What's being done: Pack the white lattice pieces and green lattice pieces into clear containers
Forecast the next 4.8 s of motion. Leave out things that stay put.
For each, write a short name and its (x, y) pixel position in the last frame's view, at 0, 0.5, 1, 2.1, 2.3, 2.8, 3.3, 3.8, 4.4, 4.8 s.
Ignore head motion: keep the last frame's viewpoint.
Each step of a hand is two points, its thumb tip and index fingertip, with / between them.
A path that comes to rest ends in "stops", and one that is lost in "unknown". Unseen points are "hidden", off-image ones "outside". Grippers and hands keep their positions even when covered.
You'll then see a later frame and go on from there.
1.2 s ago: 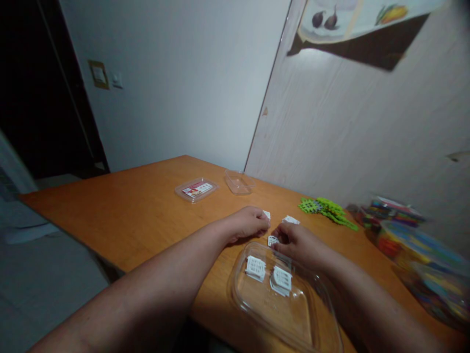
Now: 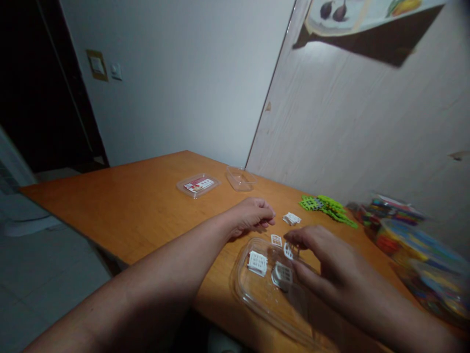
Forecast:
white lattice piece: (289, 251) (284, 270) (281, 268) (285, 271) (285, 271) (285, 271) (285, 271) (285, 271) (285, 271) hidden
white lattice piece: (276, 240) (276, 240) (276, 240) (275, 239) (275, 238) (276, 232) (281, 215) (281, 214) (290, 220) (289, 265)
left hand: (277, 216)/(273, 217) (277, 217)/(272, 218) (277, 218)/(273, 219) (271, 229)/(270, 228) (270, 231)/(273, 230) (273, 234)/(275, 231) (280, 217)/(275, 214) (280, 215)/(275, 214) (287, 210)/(280, 215) (285, 208)/(277, 213)
right hand: (295, 259)/(288, 247) (292, 280)/(291, 281) (285, 277)/(293, 282) (282, 246)/(281, 242) (281, 246)/(281, 240) (280, 236)/(280, 231) (287, 206)/(289, 211) (285, 214)/(288, 218) (292, 226)/(292, 222) (296, 275)/(295, 269)

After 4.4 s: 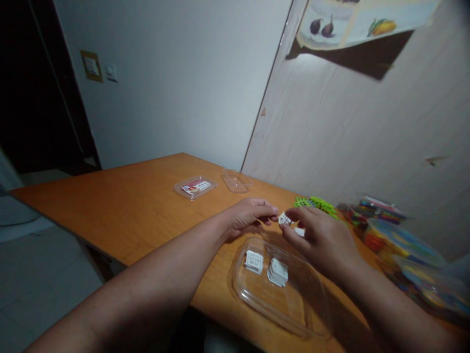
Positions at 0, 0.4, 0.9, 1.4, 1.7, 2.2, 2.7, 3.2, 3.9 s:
clear plastic container: (279, 289) (279, 289) (279, 289) (279, 289) (279, 289) (284, 273) stops
white lattice piece: (284, 221) (283, 263) (277, 266) (280, 259) stops
left hand: (281, 211)/(275, 216) (279, 209)/(272, 214) (278, 210)/(272, 215) (266, 207)/(260, 211) (259, 205)/(254, 209) (259, 210)/(253, 214) (258, 209)/(252, 213) (254, 204)/(248, 209) (256, 205)/(249, 209)
right hand: (286, 226)/(286, 222) (290, 272)/(289, 266) (290, 273)/(293, 274) (328, 229)/(333, 242) (304, 254)/(300, 257) (299, 254)/(296, 258) (312, 238)/(307, 248) (317, 228)/(314, 233) (310, 241)/(299, 233)

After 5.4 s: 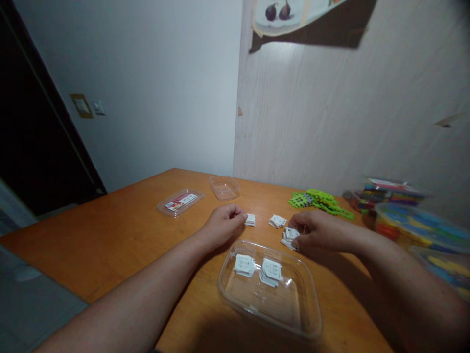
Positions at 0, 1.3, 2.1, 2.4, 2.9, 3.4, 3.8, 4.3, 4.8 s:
white arched lattice piece: (292, 233) (258, 225) (250, 275) (241, 291) stops
white arched lattice piece: hidden hidden hidden (288, 238) (288, 238) (289, 236) (284, 223) (251, 226) (251, 227)
left hand: (250, 216)/(243, 221) (254, 222)/(250, 227) (253, 214)/(247, 225) (255, 217)/(247, 226) (254, 218)/(246, 227) (255, 220)/(247, 229) (255, 219)/(249, 226) (253, 223)/(253, 217) (255, 225)/(250, 219)
right hand: (300, 243)/(294, 239) (261, 235)/(256, 221) (263, 281)/(265, 279) (258, 294)/(263, 290) (305, 235)/(306, 235) (293, 244)/(291, 239) (285, 231)/(286, 227) (259, 235)/(252, 218) (262, 236)/(259, 228)

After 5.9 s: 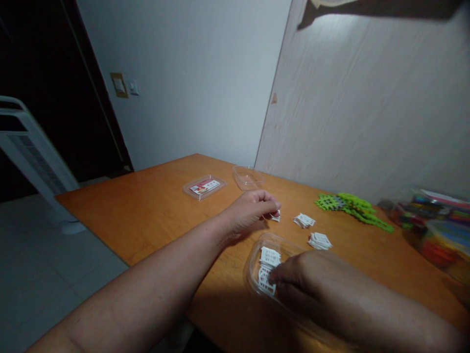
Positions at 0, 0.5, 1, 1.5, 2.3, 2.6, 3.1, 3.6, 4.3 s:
white arched lattice piece: (267, 279) (266, 288) stops
white arched lattice piece: (320, 239) (320, 239) (320, 239) (320, 239) (314, 231) (276, 275) (278, 246) (282, 237) (270, 280)
left hand: (285, 207)/(276, 208) (285, 209)/(277, 210) (284, 210)/(277, 212) (284, 209)/(277, 211) (285, 212)/(277, 212) (284, 211)/(277, 211) (290, 219)/(284, 220) (291, 229)/(285, 222) (281, 212)/(277, 210)

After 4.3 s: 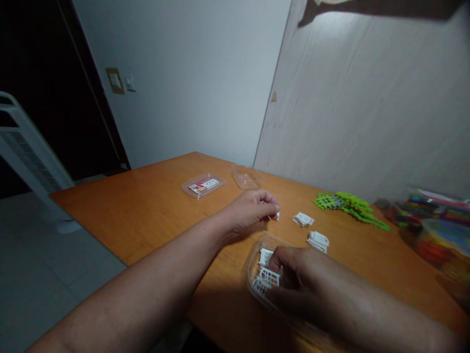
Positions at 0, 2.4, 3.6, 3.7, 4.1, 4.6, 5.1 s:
white arched lattice piece: (269, 278) (257, 293) (261, 289) stops
right hand: (275, 290)/(283, 290) (275, 306)/(280, 327) (325, 247)/(320, 242) (325, 247)/(322, 244) (325, 243)/(322, 242) (319, 244)/(316, 237) (321, 235)/(321, 236)

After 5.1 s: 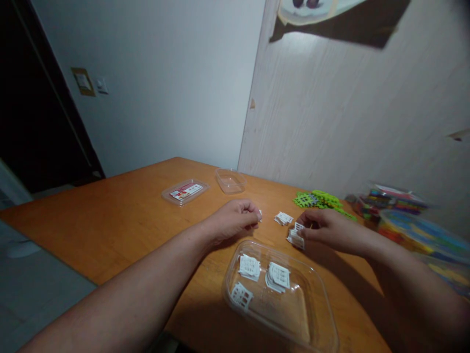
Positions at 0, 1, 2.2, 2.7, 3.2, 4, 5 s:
clear plastic container: (279, 296) (279, 296) (279, 296) (278, 297) (278, 278) stops
white arched lattice piece: (299, 229) (266, 226) (278, 291) stops
white arched lattice piece: hidden hidden (295, 236) (295, 236) (295, 236) (279, 230) (284, 274)
left hand: (265, 220)/(258, 219) (270, 226)/(264, 215) (275, 233)/(266, 235) (263, 254)/(264, 250) (268, 242)/(266, 239) (277, 229)/(270, 235) (275, 238)/(270, 241)
right hand: (298, 233)/(299, 234) (273, 237)/(267, 223) (302, 308)/(313, 316) (313, 246)/(308, 246) (299, 243)/(298, 241) (290, 242)/(285, 237) (302, 292)/(305, 292)

